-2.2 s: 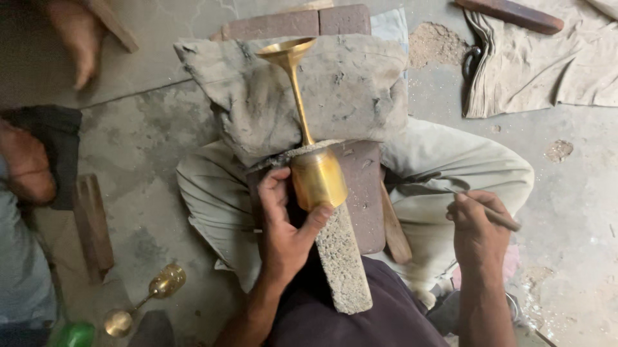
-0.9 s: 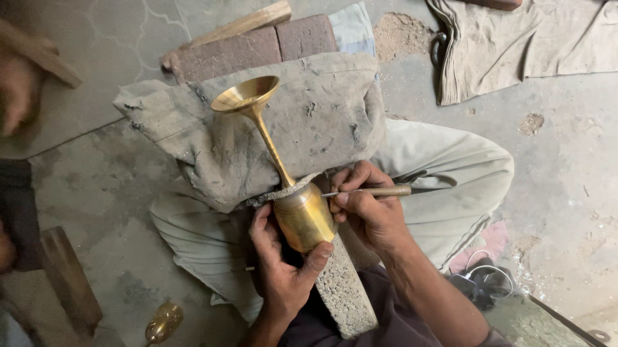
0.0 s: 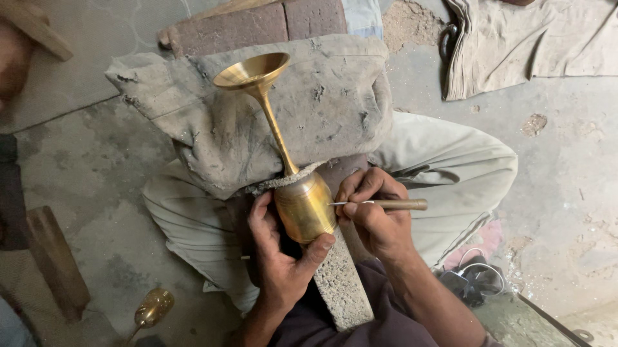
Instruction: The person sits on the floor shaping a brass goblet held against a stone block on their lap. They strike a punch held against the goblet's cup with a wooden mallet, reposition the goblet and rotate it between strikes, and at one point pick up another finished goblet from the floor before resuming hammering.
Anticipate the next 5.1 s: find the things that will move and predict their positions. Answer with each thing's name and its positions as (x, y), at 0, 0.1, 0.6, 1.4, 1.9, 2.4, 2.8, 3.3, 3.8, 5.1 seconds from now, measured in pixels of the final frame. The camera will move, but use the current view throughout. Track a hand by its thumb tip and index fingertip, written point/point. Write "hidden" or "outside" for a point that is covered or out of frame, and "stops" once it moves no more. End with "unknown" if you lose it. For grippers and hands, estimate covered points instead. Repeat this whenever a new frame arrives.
thin metal-tipped punch: (382, 204) (383, 207) (388, 224) (381, 244) (372, 260) (382, 232) (370, 212) (340, 225) (341, 231) (367, 213)
left hand: (329, 240)/(272, 192) (329, 240)/(272, 193) (330, 244)/(274, 193) (330, 243)/(273, 191) (329, 243)/(274, 190) (318, 241)/(271, 186) (340, 235)/(273, 207) (335, 243)/(278, 200) stops
right hand: (352, 206)/(360, 202) (351, 209)/(360, 204) (352, 220)/(361, 215) (349, 228)/(359, 229) (334, 237)/(347, 236) (347, 229)/(355, 223) (341, 217)/(346, 201) (310, 222)/(320, 212) (307, 229)/(315, 217) (340, 231)/(346, 227)

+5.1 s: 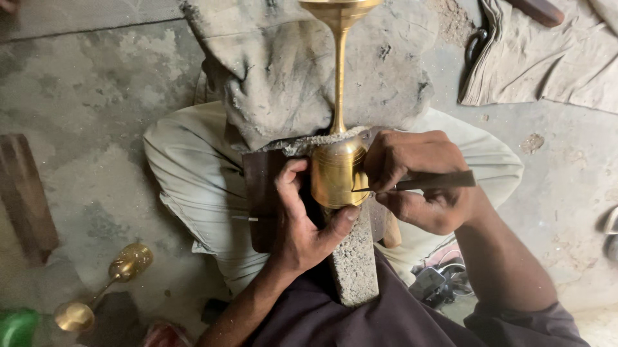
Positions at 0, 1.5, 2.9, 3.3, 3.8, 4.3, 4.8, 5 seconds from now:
brass goblet with long stem: (338, 148) (340, 136) stops
thin metal-tipped punch: (417, 183) (373, 220) (379, 99) (384, 95) (390, 97) (398, 102) (408, 109) (419, 115)
flat wooden mallet: (391, 226) (391, 226) (495, 100) (511, 16) (524, 5) (529, 25) (505, 55) (529, 70)
left hand: (354, 212)/(305, 163) (337, 242)/(323, 211) (402, 121)/(374, 85) (400, 123)/(378, 88) (402, 127)/(386, 86) (410, 133)/(395, 88) (408, 140)/(394, 119) (417, 140)/(408, 119)
right hand: (386, 198)/(391, 195) (388, 230)/(394, 198) (485, 161)/(494, 133) (515, 81)/(553, 17) (552, 62)/(547, 14) (538, 80)/(541, 38) (529, 109)/(533, 71) (518, 123)/(527, 86)

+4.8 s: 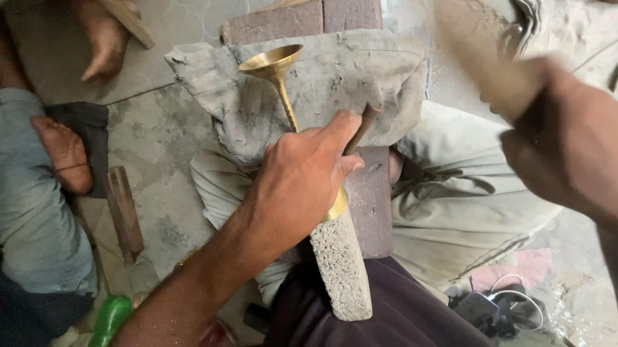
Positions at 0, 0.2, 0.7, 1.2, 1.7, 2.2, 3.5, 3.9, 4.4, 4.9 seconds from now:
thin metal-tipped punch: (358, 133) (365, 138) (393, 147) (400, 174) (265, 146) (321, 177) (387, 192) (376, 205) (365, 209) (246, 184)
flat wooden mallet: (488, 63) (517, 74) (470, 148) (481, 194) (540, 192) (567, 145) (540, 195) (533, 210) (530, 219) (449, 175)
left hand: (361, 161)/(347, 142) (365, 161)/(356, 142) (358, 160)/(371, 150) (369, 173)/(386, 164) (289, 165)/(276, 149) (332, 202)/(317, 163) (361, 183)/(390, 166) (351, 190)/(380, 179) (342, 191)/(364, 191) (261, 199)/(253, 183)
right hand: (513, 117)/(508, 78) (503, 133)/(504, 94) (480, 190)/(493, 166) (464, 233)/(495, 197) (500, 242)/(543, 215) (505, 210)/(545, 180) (489, 238)/(519, 209) (506, 254)/(549, 235) (507, 252)/(540, 236) (396, 228)/(420, 202)

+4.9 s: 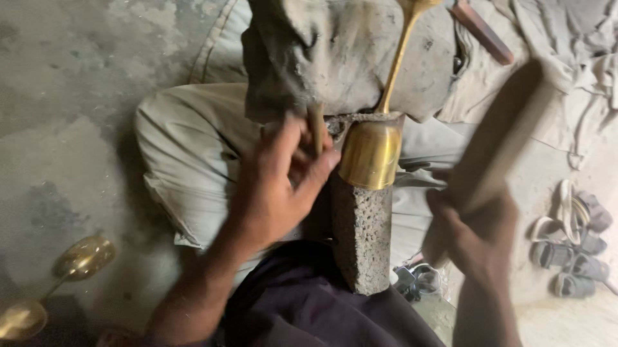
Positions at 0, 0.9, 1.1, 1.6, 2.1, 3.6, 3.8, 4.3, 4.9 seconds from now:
brass goblet with long stem: (379, 127) (379, 127) (379, 127) (379, 127) (379, 127) (379, 127) (379, 127) (379, 131) (394, 128)
thin metal-tipped punch: (318, 133) (307, 159) (328, 148) (453, 111) (458, 143) (436, 160) (424, 161) (302, 144) (351, 134)
flat wooden mallet: (490, 154) (457, 157) (475, 182) (481, 187) (517, 157) (510, 176) (497, 157) (425, 125) (541, 97)
left hand: (339, 153)/(326, 133) (329, 169)/(313, 149) (355, 160)/(336, 138) (456, 142)/(450, 102) (443, 162)/(451, 137) (428, 176)/(450, 146) (423, 164)/(435, 144) (328, 151)/(306, 133) (376, 154)/(363, 129)
right hand: (437, 199)/(458, 177) (419, 186)/(428, 164) (438, 198)/(452, 184) (445, 205)/(463, 187) (469, 191)/(489, 169) (516, 203)/(536, 193) (502, 199)/(539, 175) (384, 187)/(396, 148) (514, 188)/(539, 140)

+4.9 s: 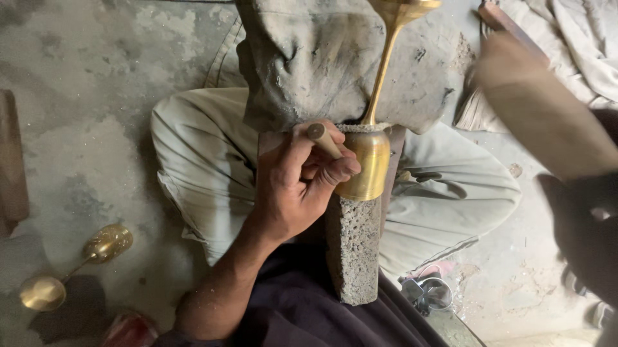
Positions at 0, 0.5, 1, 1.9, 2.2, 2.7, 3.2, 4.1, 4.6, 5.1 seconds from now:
thin metal-tipped punch: (329, 147) (324, 149) (316, 157) (323, 199) (304, 194) (271, 186) (236, 177) (322, 172) (326, 111) (354, 97)
flat wooden mallet: (543, 114) (410, 94) (335, 87) (374, 171) (407, 187) (453, 207) (581, 141) (430, 175) (520, 148) (585, 5)
left hand: (353, 168)/(343, 142) (347, 167)/(337, 156) (339, 163)/(322, 151) (351, 188)/(332, 178) (357, 188)/(336, 186) (365, 198)/(359, 194) (268, 175)/(248, 171) (344, 193)/(327, 167) (349, 130)/(339, 97) (377, 124)/(358, 108)
right hand: (509, 209)/(538, 160) (528, 83)/(511, 36) (438, 81)/(436, 13) (503, 148)/(456, 98) (520, 148)/(503, 79) (575, 185)/(568, 141) (544, 208)/(588, 178) (407, 219)/(397, 168) (471, 196)/(493, 159) (520, 98)/(561, 31)

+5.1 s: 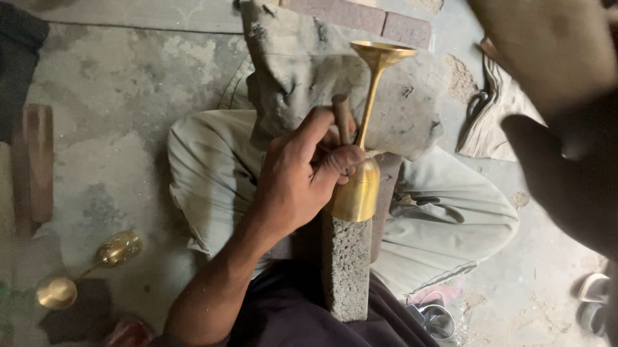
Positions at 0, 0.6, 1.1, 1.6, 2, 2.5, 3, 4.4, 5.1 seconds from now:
brass goblet with long stem: (360, 168) (360, 168) (360, 168) (360, 168) (360, 168) (360, 168) (360, 168) (359, 167) (373, 159)
thin metal-tipped punch: (344, 125) (338, 137) (331, 145) (326, 168) (324, 172) (324, 215) hidden (306, 194) (416, 125)
flat wooden mallet: (550, 53) (427, 56) (418, 77) (400, 106) (374, 103) (406, 173) (451, 184) (413, 181) (519, 191)
left hand: (362, 150)/(348, 135) (362, 154)/(339, 149) (355, 158)/(336, 155) (351, 178)/(334, 176) (353, 185)/(337, 180) (355, 202)/(337, 192) (360, 191)/(347, 177) (325, 202)/(315, 181) (421, 152)/(412, 112)
right hand: (499, 131)/(532, 74) (494, 94)/(498, 32) (498, 88)/(480, 36) (500, 86)/(455, 51) (501, 104)/(466, 73) (518, 138)/(514, 105) (557, 191)/(547, 158) (369, 221)/(385, 182) (473, 217)/(495, 192)

